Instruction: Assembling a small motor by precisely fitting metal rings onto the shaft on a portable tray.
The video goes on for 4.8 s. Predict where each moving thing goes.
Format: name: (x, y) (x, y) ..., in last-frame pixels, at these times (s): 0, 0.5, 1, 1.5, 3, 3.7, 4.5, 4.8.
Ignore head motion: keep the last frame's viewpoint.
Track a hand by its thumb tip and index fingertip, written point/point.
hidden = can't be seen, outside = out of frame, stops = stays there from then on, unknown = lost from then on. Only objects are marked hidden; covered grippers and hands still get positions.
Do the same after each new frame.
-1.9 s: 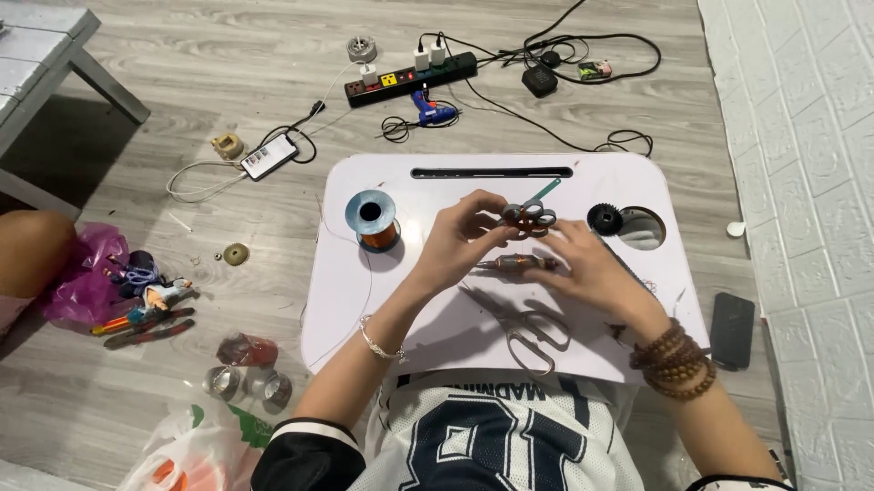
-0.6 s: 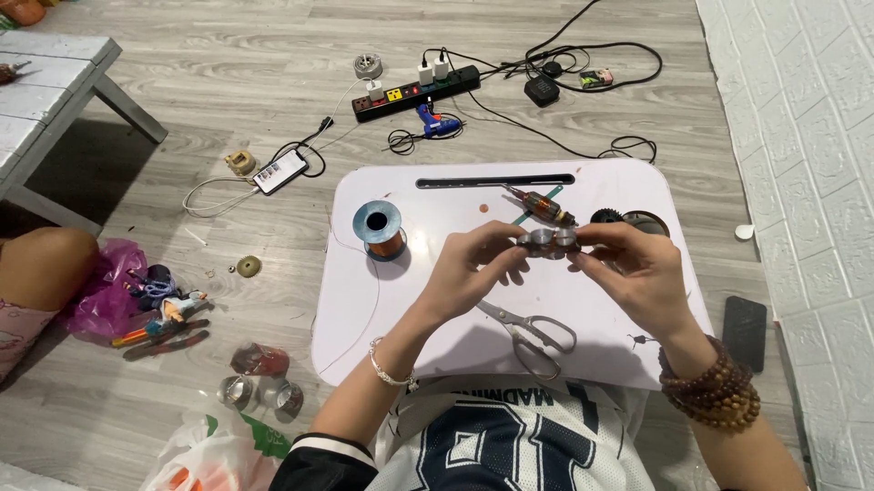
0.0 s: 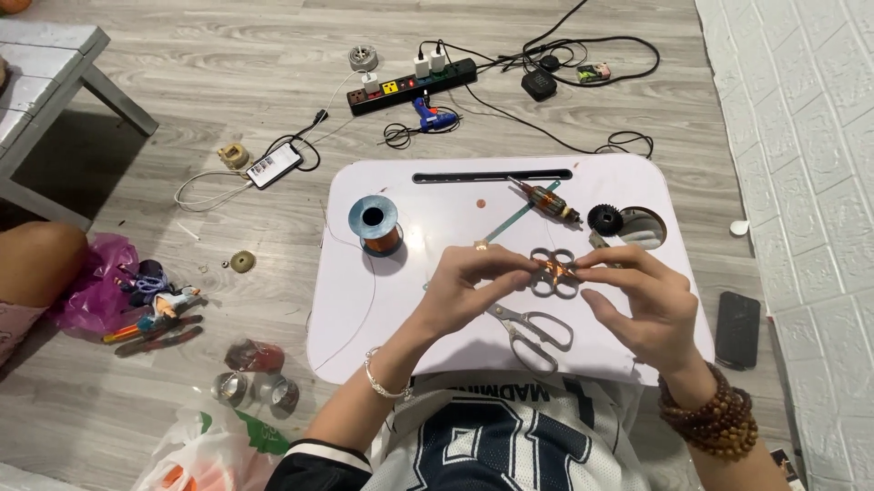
metal ring cluster wound with copper wire: (554, 271) (557, 277) (555, 284) (561, 289) (566, 284) (557, 290) (547, 284) (543, 296)
left hand: (526, 277)/(537, 266) (525, 287)/(539, 269) (515, 275)/(528, 264) (536, 295)/(547, 281) (545, 292)/(550, 281) (529, 285)/(534, 266) (535, 299)/(534, 259) (534, 305)/(548, 274)
right hand: (582, 289)/(580, 272) (583, 283)/(576, 275) (583, 307)/(576, 293) (588, 307)/(588, 284) (596, 308)/(596, 302) (584, 299)/(581, 279) (567, 293)/(559, 280) (563, 302)/(550, 287)

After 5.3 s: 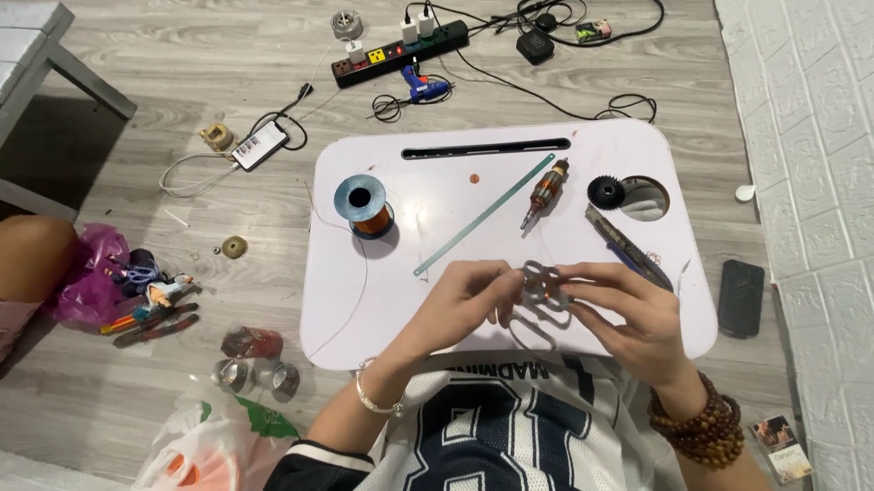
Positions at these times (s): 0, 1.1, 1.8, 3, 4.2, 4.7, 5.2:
metal ring cluster wound with copper wire: (544, 286) (546, 304) (550, 276) (550, 299) (542, 280) (534, 287) (518, 314)
left hand: (520, 271)/(521, 303) (532, 291)/(533, 300) (530, 292)/(541, 273) (525, 284)/(526, 284) (533, 303)/(530, 274) (513, 282)/(509, 255) (488, 271)/(501, 258)
right hand: (567, 302)/(561, 287) (564, 307)/(555, 277) (581, 285)/(569, 276) (565, 293)/(569, 280) (572, 288)/(565, 276) (559, 292)/(554, 284) (540, 307)/(533, 301)

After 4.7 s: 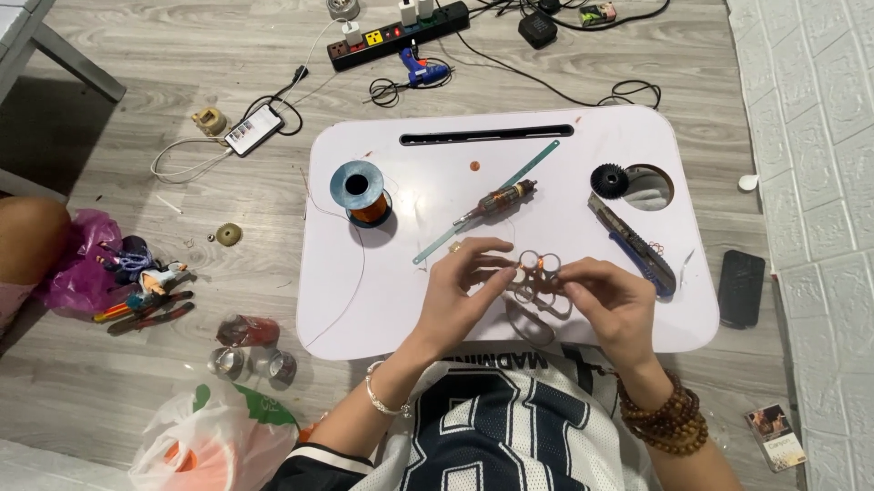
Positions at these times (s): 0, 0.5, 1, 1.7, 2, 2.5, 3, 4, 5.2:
metal ring cluster wound with copper wire: (538, 277) (521, 304) (533, 303) (516, 288) (520, 287) (525, 280) (522, 293) (524, 301) (513, 306)
left hand: (517, 273)/(513, 244) (490, 260)/(503, 246) (515, 283)/(522, 278) (496, 267)/(515, 289) (511, 291)/(510, 273) (520, 286)/(509, 239) (505, 273)/(517, 269) (503, 265)/(513, 300) (505, 263)/(525, 268)
right hand: (564, 282)/(559, 274) (543, 297)/(536, 290) (557, 303)/(555, 279) (548, 297)/(539, 281) (549, 288)/(542, 284) (539, 290)/(528, 275) (542, 291)/(527, 286) (539, 289)/(525, 276) (520, 289)/(515, 297)

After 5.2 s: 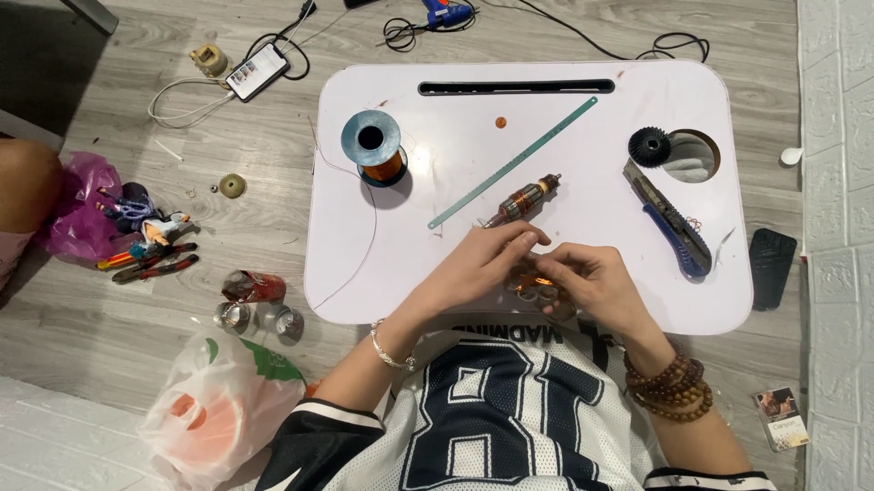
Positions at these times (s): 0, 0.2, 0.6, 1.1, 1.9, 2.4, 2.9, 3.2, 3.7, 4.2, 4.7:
metal ring cluster wound with copper wire: (534, 281) (527, 269) (533, 259) (527, 267) (530, 237) (552, 230) (553, 222) (552, 220) (535, 242) (531, 227) (528, 206)
left hand: (530, 236)/(550, 242) (528, 232)/(549, 236) (523, 229)/(545, 235) (525, 285)/(539, 238) (521, 250)/(528, 260) (526, 254)/(537, 199) (550, 257)/(540, 186) (540, 255)/(533, 195) (520, 257)/(535, 209) (517, 235)/(527, 211) (515, 200)/(522, 170)
right hand: (542, 263)/(535, 271) (544, 271)/(530, 266) (544, 269)/(541, 286) (541, 269)/(554, 298) (549, 241)/(543, 229) (572, 231)/(560, 227) (579, 225)/(571, 214) (577, 220)/(569, 211) (564, 236)/(551, 209) (561, 234)/(538, 215) (557, 208)/(542, 186)

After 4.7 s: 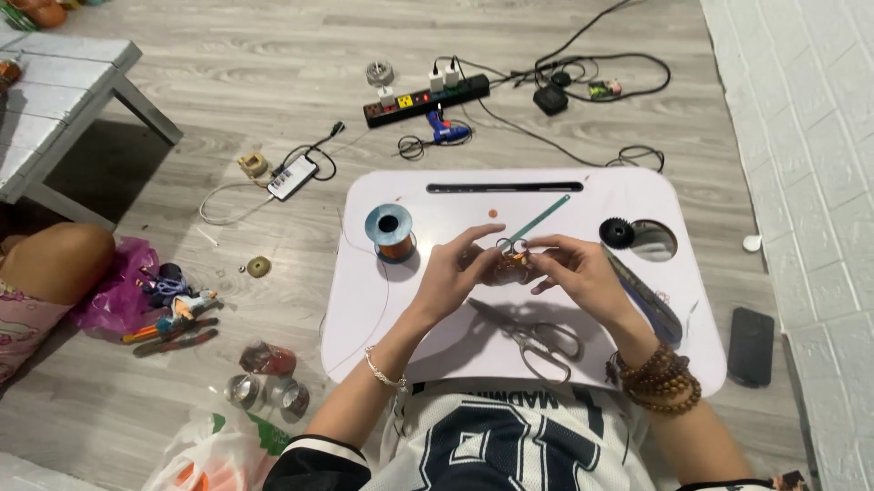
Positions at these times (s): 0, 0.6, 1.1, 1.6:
left hand: (500, 250)/(505, 227) (493, 250)/(499, 240) (490, 255)/(507, 232) (489, 248)/(492, 241)
right hand: (536, 258)/(524, 242) (532, 253)/(526, 261) (531, 245)/(526, 268) (517, 254)/(513, 242)

